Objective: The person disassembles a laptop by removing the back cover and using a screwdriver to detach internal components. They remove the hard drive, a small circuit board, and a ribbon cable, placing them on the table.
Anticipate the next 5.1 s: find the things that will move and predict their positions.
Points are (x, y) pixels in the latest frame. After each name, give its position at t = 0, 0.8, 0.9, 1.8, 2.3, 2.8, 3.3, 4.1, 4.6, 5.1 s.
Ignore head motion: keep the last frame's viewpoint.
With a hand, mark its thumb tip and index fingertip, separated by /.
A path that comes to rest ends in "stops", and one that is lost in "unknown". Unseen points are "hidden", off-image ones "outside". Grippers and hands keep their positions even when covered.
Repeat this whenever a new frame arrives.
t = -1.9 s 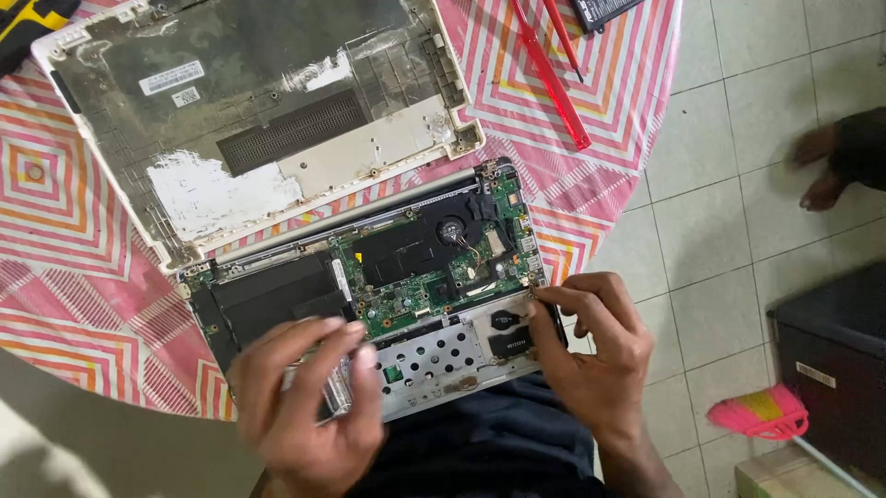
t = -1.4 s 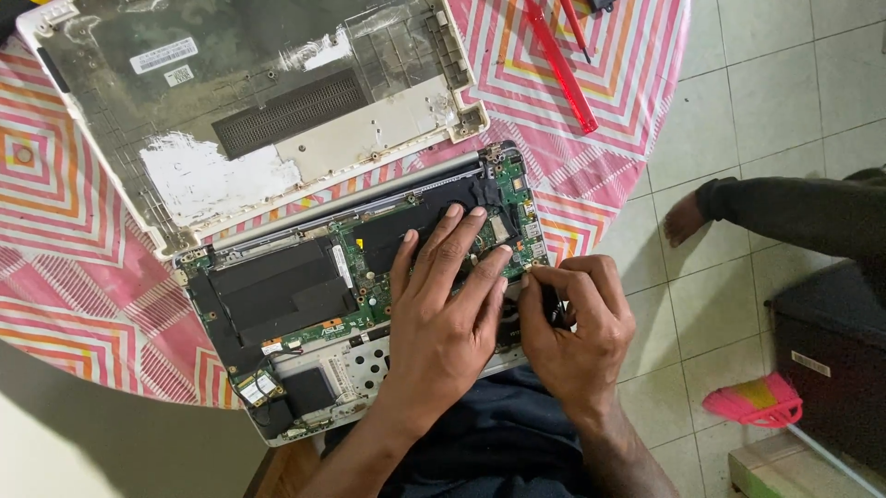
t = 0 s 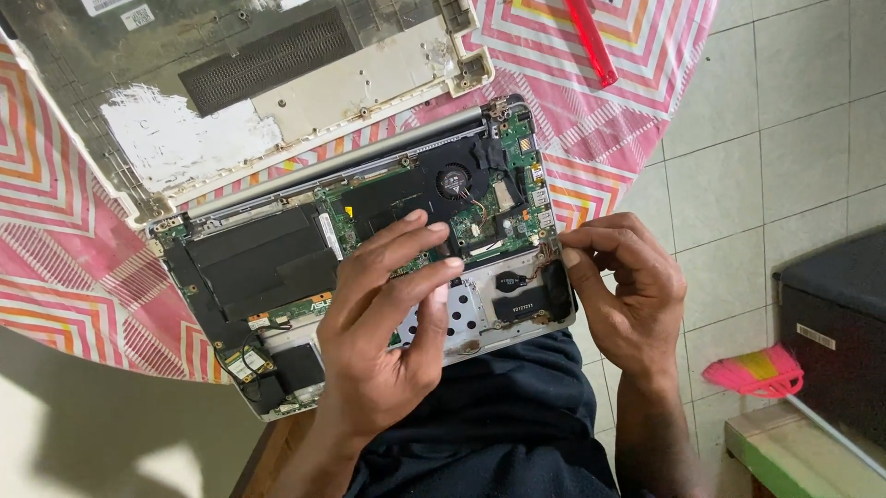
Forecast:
left hand: (438, 287)/(457, 268) (406, 311)/(414, 300) (407, 309)/(410, 301) (444, 281)/(445, 254) (450, 283)/(454, 252) (450, 283)/(451, 254) (456, 280)/(459, 243) (428, 294)/(437, 275) (393, 310)/(390, 293) (386, 318)/(386, 300)
right hand: (568, 247)/(563, 242) (514, 226)/(513, 216) (492, 213)/(489, 208) (502, 221)/(473, 212) (501, 212)/(472, 218) (500, 207)/(474, 217) (495, 222)/(477, 226) (462, 182)/(442, 174) (406, 241)/(405, 202) (410, 237)/(412, 195)

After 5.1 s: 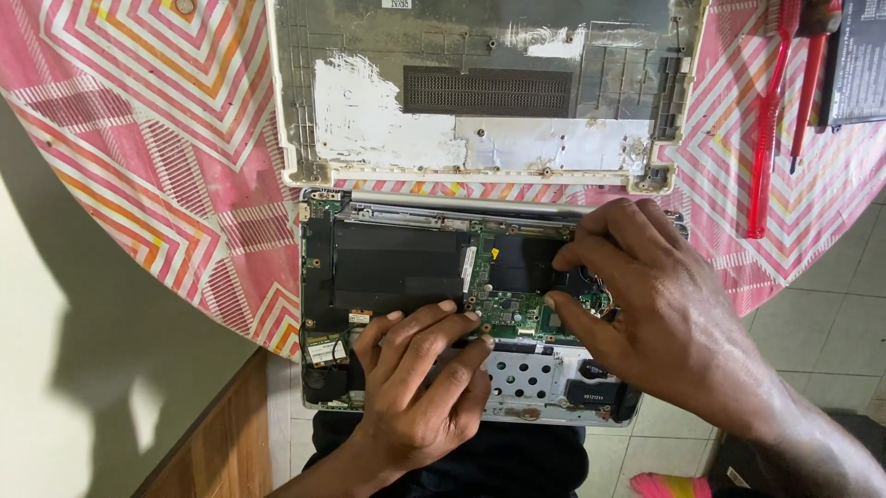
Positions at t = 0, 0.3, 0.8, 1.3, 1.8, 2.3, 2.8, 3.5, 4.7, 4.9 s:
red screwdriver with brown grip: (815, 47) (815, 47) (815, 47) (815, 47) (815, 47) outside (778, 110) (690, 345) (714, 453) (669, 365)
left hand: (486, 362)/(495, 346) (480, 400)/(485, 378) (312, 349)/(306, 326) (334, 352)/(323, 318) (341, 342)/(334, 319) (332, 364)/(332, 331) (327, 351)/(314, 293) (389, 324)/(404, 259) (660, 429)/(701, 396) (610, 459)/(621, 440)
right hand: (550, 300)/(565, 263) (550, 305)/(565, 267) (547, 299)/(558, 260) (552, 301)/(559, 263) (854, 166)/(850, 145) (831, 22)/outside unknown

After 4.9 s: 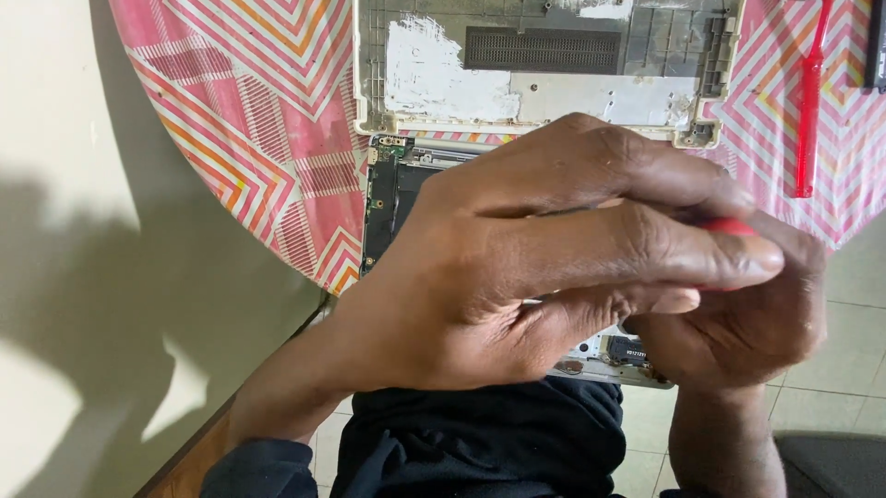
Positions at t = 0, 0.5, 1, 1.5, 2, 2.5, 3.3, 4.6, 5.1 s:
red screwdriver with brown grip: (723, 232) (643, 260) (654, 287) (627, 296) (607, 303) (568, 250) (596, 229) (608, 194) (733, 132)
left hand: (674, 269)/(692, 200) (658, 318)/(640, 278) (659, 307)/(604, 284) (653, 367)/(724, 315) (678, 358)/(627, 303) (627, 307)/(607, 210) (629, 286)/(630, 198) (610, 262)/(602, 179) (562, 256)/(576, 194)
right hand: (643, 256)/(723, 226) (602, 271)/(633, 218) (645, 288)/(616, 273) (653, 261)/(647, 218) (564, 247)/(584, 258) (551, 263)/(559, 218) (560, 240)/(541, 224) (567, 231)/(558, 220) (582, 221)/(599, 197)

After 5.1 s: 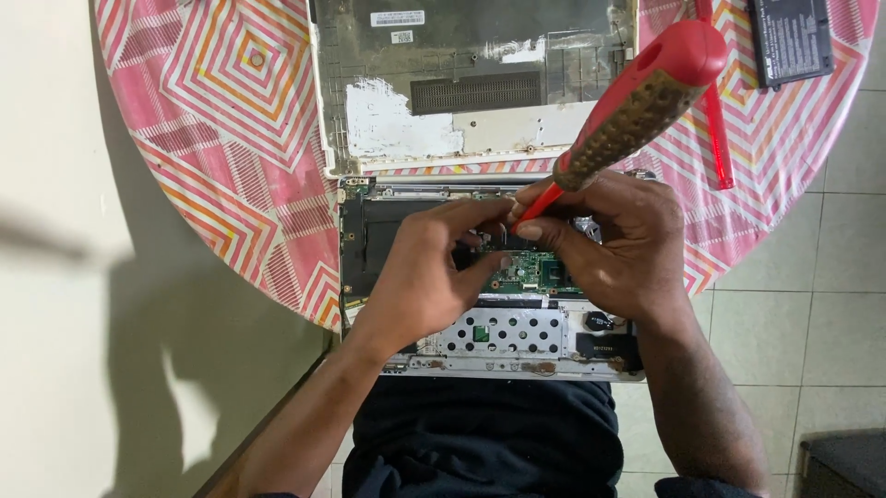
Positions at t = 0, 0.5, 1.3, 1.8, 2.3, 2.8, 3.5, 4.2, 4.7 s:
red screwdriver with brown grip: (609, 136) (718, 156) (840, 235) (843, 236) (776, 228) (718, 241) (509, 144) (510, 154) (495, 212)
left hand: (510, 259)/(515, 204) (528, 235)/(539, 223) (669, 50)/(679, 45) (618, 30)/(643, 18) (480, 281)/(464, 191) (469, 301)/(457, 196) (474, 299)/(453, 200) (469, 271)/(462, 199) (447, 274)/(452, 190)
right hand: (513, 224)/(523, 202) (580, 216)/(599, 192) (708, 244)/(730, 230) (707, 247)/(734, 228) (686, 238)/(714, 222) (621, 258)/(643, 236) (527, 210)/(525, 207) (524, 225)/(516, 214) (481, 300)/(501, 249)

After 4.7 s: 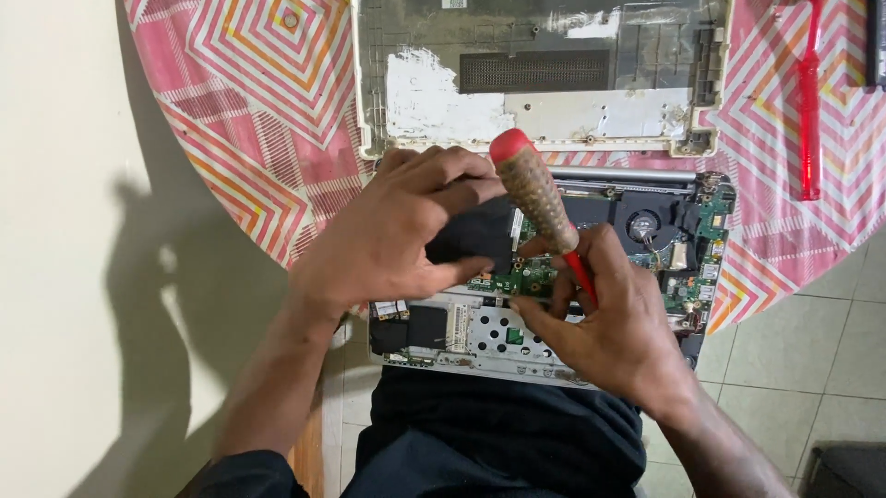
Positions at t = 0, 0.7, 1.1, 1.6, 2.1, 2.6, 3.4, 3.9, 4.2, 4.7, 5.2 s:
red screwdriver with brown grip: (545, 210) (573, 243) (565, 243) (562, 250) (460, 277) (454, 285) (460, 280) (465, 281) (468, 291) stops
small wireless card with white label: (392, 308) (384, 309) (387, 310) (388, 311) (380, 307) (385, 306) (389, 306) (384, 305) (382, 305) (370, 308) (367, 306)
left hand: (486, 273)/(500, 183) (409, 306)/(389, 301) (413, 343)/(392, 331) (372, 347)/(364, 310) (360, 333)/(354, 321) (357, 313)/(351, 306) (366, 302)/(351, 285) (352, 300)/(348, 282) (359, 301)/(350, 287) (348, 301)/(339, 277) (368, 306)/(361, 284)
right hand: (520, 304)/(548, 252) (520, 303)/(537, 266) (520, 300)/(536, 261) (512, 305)/(535, 265) (439, 336)/(470, 330) (442, 332)/(477, 325) (441, 327)/(484, 325) (429, 350)/(462, 308) (438, 363)/(478, 298) (430, 360)/(451, 310) (437, 360)/(463, 318)

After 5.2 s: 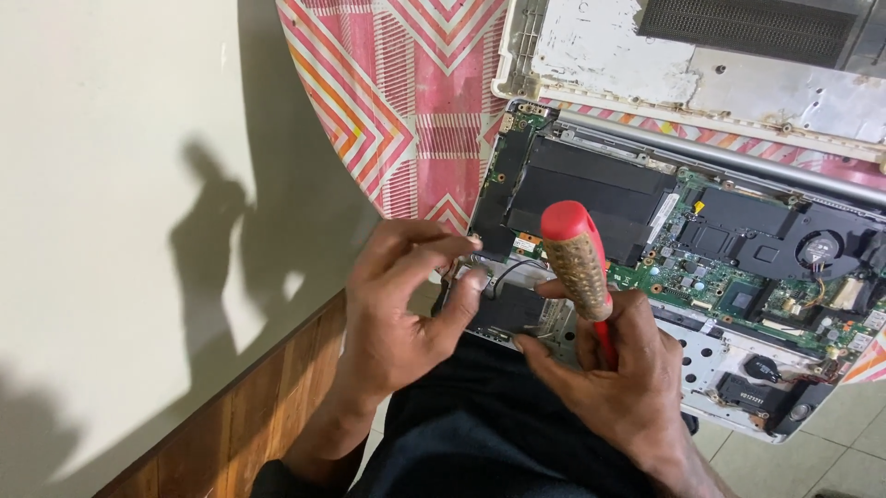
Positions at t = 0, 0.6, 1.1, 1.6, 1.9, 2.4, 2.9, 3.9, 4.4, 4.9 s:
red screwdriver with brown grip: (583, 277) (564, 218) (568, 216) (659, 190) (693, 224) (615, 287) (705, 293) (788, 278) (621, 139) (753, 78)
black laptop speaker module: (508, 308) (508, 308) (508, 308) (489, 312) (495, 312) (483, 342) (556, 316) (563, 305) stops
left hand: (479, 272)/(474, 245) (542, 272)/(538, 273) (501, 284)/(532, 287) (525, 324)/(521, 289) (487, 338)/(535, 270) (496, 331)/(539, 305) (432, 264)/(430, 239) (453, 260)/(445, 264) (455, 250)/(452, 233) (441, 220)/(441, 191)
right hand: (523, 342)/(568, 305) (573, 271)/(591, 234) (575, 265)/(591, 232) (603, 261)/(621, 244) (615, 291)/(636, 272) (552, 351)/(571, 331) (605, 342)/(657, 350) (651, 304)/(721, 319) (545, 271)/(622, 159) (700, 133)/(690, 117)

